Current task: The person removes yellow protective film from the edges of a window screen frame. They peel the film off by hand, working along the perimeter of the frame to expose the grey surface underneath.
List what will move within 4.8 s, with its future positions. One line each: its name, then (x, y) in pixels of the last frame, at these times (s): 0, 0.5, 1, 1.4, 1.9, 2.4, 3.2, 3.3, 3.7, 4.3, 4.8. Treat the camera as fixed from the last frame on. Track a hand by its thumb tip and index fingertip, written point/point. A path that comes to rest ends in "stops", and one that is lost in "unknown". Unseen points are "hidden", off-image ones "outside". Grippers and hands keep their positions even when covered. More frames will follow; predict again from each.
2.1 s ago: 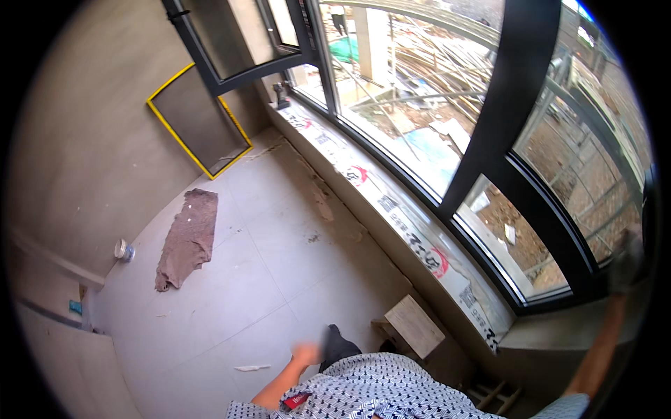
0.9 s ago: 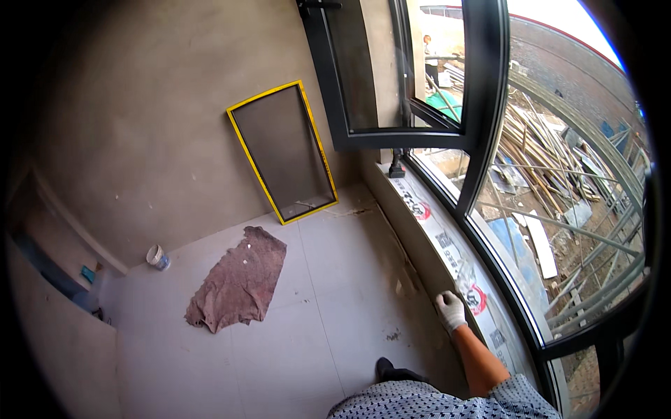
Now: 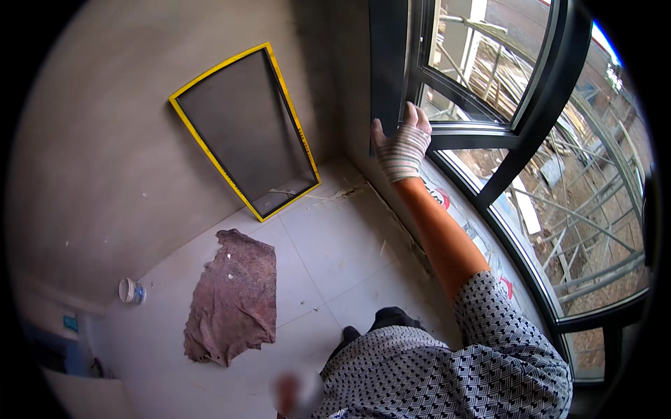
dark-framed glass window sash: (456, 58) (460, 61) (457, 85) (492, 103) (553, 171) (597, 220) (590, 207) (592, 206) (587, 208) stops
left hand: (294, 380)/(290, 383) (279, 333)/(277, 335) (264, 287)/(263, 289) (264, 248)/(265, 252) (276, 241)/(276, 245) (313, 251)/(313, 252) (325, 253)/(325, 254) (322, 255)/(322, 256) (330, 247)/(329, 247) (306, 260)/(306, 264) (274, 256)/(276, 260)
right hand: (380, 124)/(411, 103) (377, 104)/(406, 84) (387, 115)/(403, 89) (431, 174)/(445, 162) (530, 326)/(541, 330) (580, 382)/(584, 379) (612, 313)/(615, 311) (613, 313)/(614, 309) (609, 316)/(607, 311) (440, 286)/(436, 288) (377, 183)/(376, 186)

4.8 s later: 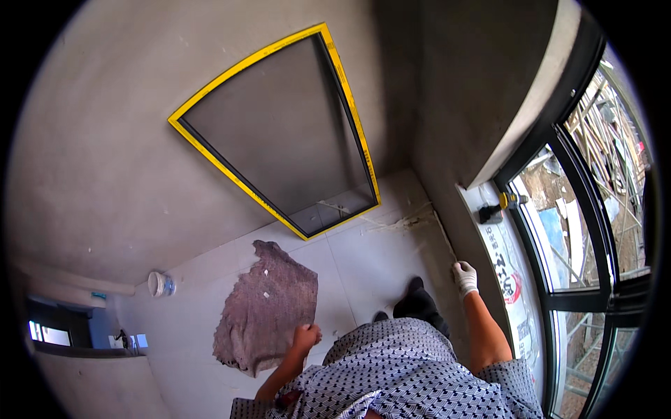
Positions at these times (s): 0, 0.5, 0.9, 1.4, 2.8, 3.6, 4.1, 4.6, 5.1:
framed mesh window screen: (288, 136) (288, 136) (278, 143) (283, 145) (265, 146) (272, 150) (279, 156) stops
yellow protective film strip: (359, 126) (359, 126) (357, 129) (355, 118) hidden hidden (349, 139) (352, 128) hidden
yellow protective film strip: (243, 64) (243, 64) (255, 61) (265, 56) (269, 72) (274, 74) (288, 80) stops
yellow protective film strip: hidden hidden (247, 65) (261, 66) (274, 61) (282, 65) (292, 72) stops
left hand: (318, 324)/(320, 329) (318, 285)/(324, 292) (316, 245)/(321, 253) (285, 127)/(283, 126) (337, 64)/(321, 56) (342, 67)/(330, 58) (335, 73)/(330, 66) (345, 67)/(341, 68) (344, 72)/(343, 70)
right hand: (454, 262)/(451, 264) (369, 108)/(372, 107) (326, 71)/(335, 67) (325, 57)/(327, 59) (324, 79)/(325, 74) (331, 81)/(332, 79) (332, 85)/(333, 81) stops

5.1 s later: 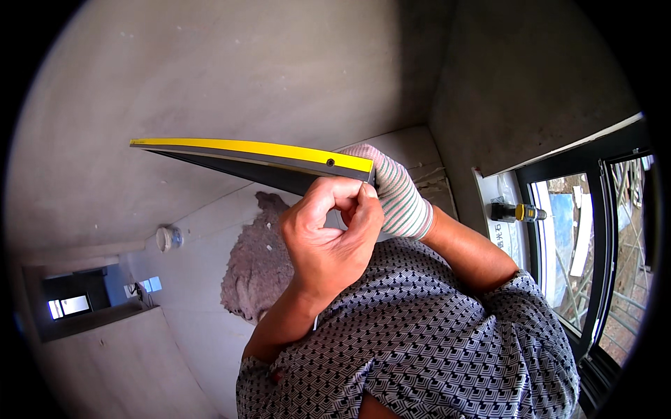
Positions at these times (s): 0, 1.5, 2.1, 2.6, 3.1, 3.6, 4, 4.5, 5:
framed mesh window screen: (262, 172) (252, 177) (270, 177) (267, 178) (300, 175) (301, 184) (308, 179) (313, 178) (270, 175)
yellow protective film strip: hidden hidden (359, 203) (368, 194) (370, 201) (351, 257) (350, 293) (327, 366) hidden
yellow protective film strip: (246, 161) (238, 162) (251, 163) (260, 118) (298, 61) (300, 74) (314, 63) (318, 56) (222, 106)
yellow protective film strip: (252, 148) (237, 147) (247, 147) (288, 98) (304, 48) (306, 62) (318, 50) (321, 43) (217, 97)
left hand: (366, 193)/(363, 194) (373, 193)/(363, 198) (352, 225)/(347, 233) (358, 232)/(354, 232) (387, 231)/(383, 229) (321, 309)/(317, 311) (311, 369)/(308, 369) (293, 409)/(290, 410) (255, 346)/(255, 347)
right hand: (344, 194)/(337, 166) (361, 157)/(332, 145) (357, 160)/(326, 143) (343, 102)/(325, 84) (337, 78)/(356, 48) (326, 94)/(353, 61) (337, 85)/(360, 50) (348, 81)/(375, 41) (323, 104)/(348, 85)

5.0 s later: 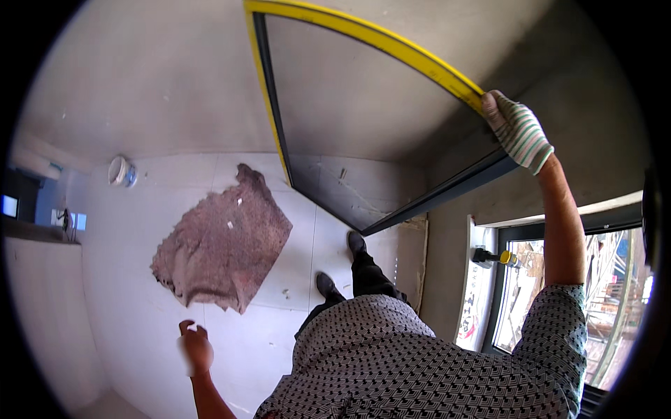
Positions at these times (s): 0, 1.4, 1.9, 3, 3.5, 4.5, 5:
framed mesh window screen: (367, 126) (417, 129) (419, 134) (414, 128) (400, 126) (350, 115) (360, 132)
yellow protective film strip: hidden hidden hidden (418, 197) (379, 189) (360, 193) (258, 213)
yellow protective film strip: (377, 40) (428, 110) (448, 113) (442, 108) (404, 88) (380, 66) (237, 103)
yellow protective film strip: (383, 30) (431, 93) (435, 97) (434, 93) (413, 78) (384, 58) (383, 55)
left hand: (198, 330)/(197, 330) (514, 194)/(500, 194) (511, 190)/(498, 190) (506, 197)/(501, 198) (474, 182)/(469, 169) (473, 163)/(467, 165) (165, 198)/(166, 201)
right hand: (483, 99)/(487, 100) (465, 115)/(448, 134) (462, 110)/(446, 131) (462, 108)/(448, 133) (460, 103)/(452, 130) (506, 135)/(505, 155) (492, 146)/(500, 150)

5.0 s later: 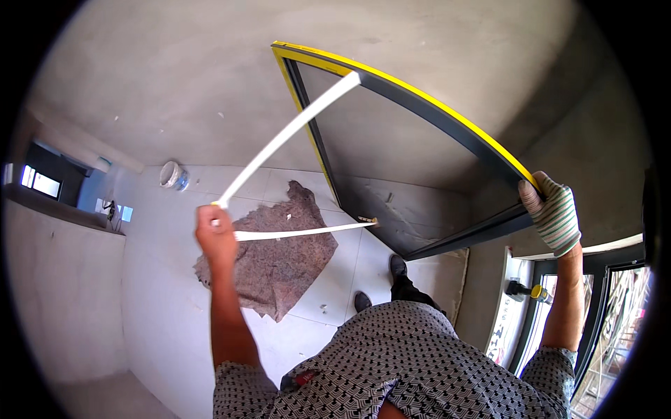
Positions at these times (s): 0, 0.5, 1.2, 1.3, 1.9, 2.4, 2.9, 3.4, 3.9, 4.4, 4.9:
framed mesh window screen: (398, 168) (390, 171) (400, 171) (399, 168) (418, 181) (434, 202) (407, 179) (385, 123) (404, 130) (420, 146) (419, 126)
yellow protective film strip: (304, 231) (239, 258) (221, 297) (245, 296) (314, 297) stops
yellow protective film strip: (288, 131) (176, 142) (165, 268) (189, 276) (292, 246) hidden hidden hidden hidden hidden hidden
yellow protective film strip: (419, 93) (421, 95) (446, 105) (444, 113) (441, 123) (440, 175) (409, 168) (514, 168) (520, 173) (519, 179) (517, 163)
left hand: (219, 210)/(220, 213) (116, 243)/(115, 249) (148, 267)/(150, 276) (153, 253)/(155, 263) (241, 249)/(240, 253) (338, 196)/(340, 181) (515, 266)/(527, 263) (520, 264)/(526, 263) (521, 261)/(528, 261) (525, 258)/(533, 256) (527, 253)/(530, 249)
right hand: (519, 184)/(528, 187) (520, 184)/(527, 181) (522, 183)/(523, 181) (521, 185)/(521, 182) (544, 219)/(527, 190) (486, 243)/(494, 232) (467, 267)/(477, 246) (458, 269)/(469, 244) (463, 270)/(474, 240) (473, 256)/(481, 237) (475, 258)/(483, 232)

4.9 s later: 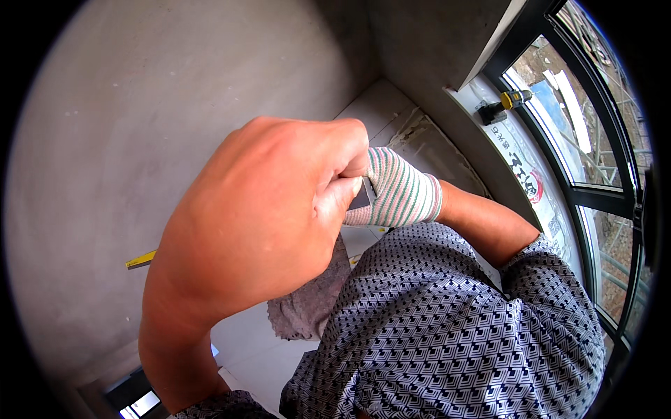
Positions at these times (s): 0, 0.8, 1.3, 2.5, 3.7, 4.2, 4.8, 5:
framed mesh window screen: (145, 263) (170, 255) (187, 254) (247, 257) (247, 214) (245, 204) (273, 175) (265, 182)
yellow protective film strip: (144, 258) (163, 251) (178, 258) (223, 293) (159, 381) (288, 365) hidden hidden
left hand: (341, 184)/(335, 180) (334, 188)/(332, 185) (328, 224)/(330, 221) (149, 311)/(156, 313) outside (276, 387)/(278, 385) (349, 344)/(350, 341) (356, 329)/(359, 325)
right hand: (329, 218)/(316, 184) (337, 217)/(317, 182) (351, 246)/(327, 212) (361, 260)/(344, 240) (377, 162)/(373, 143) (348, 147)/(339, 97) (365, 66)/(353, 45) (330, 62)/(305, 53)

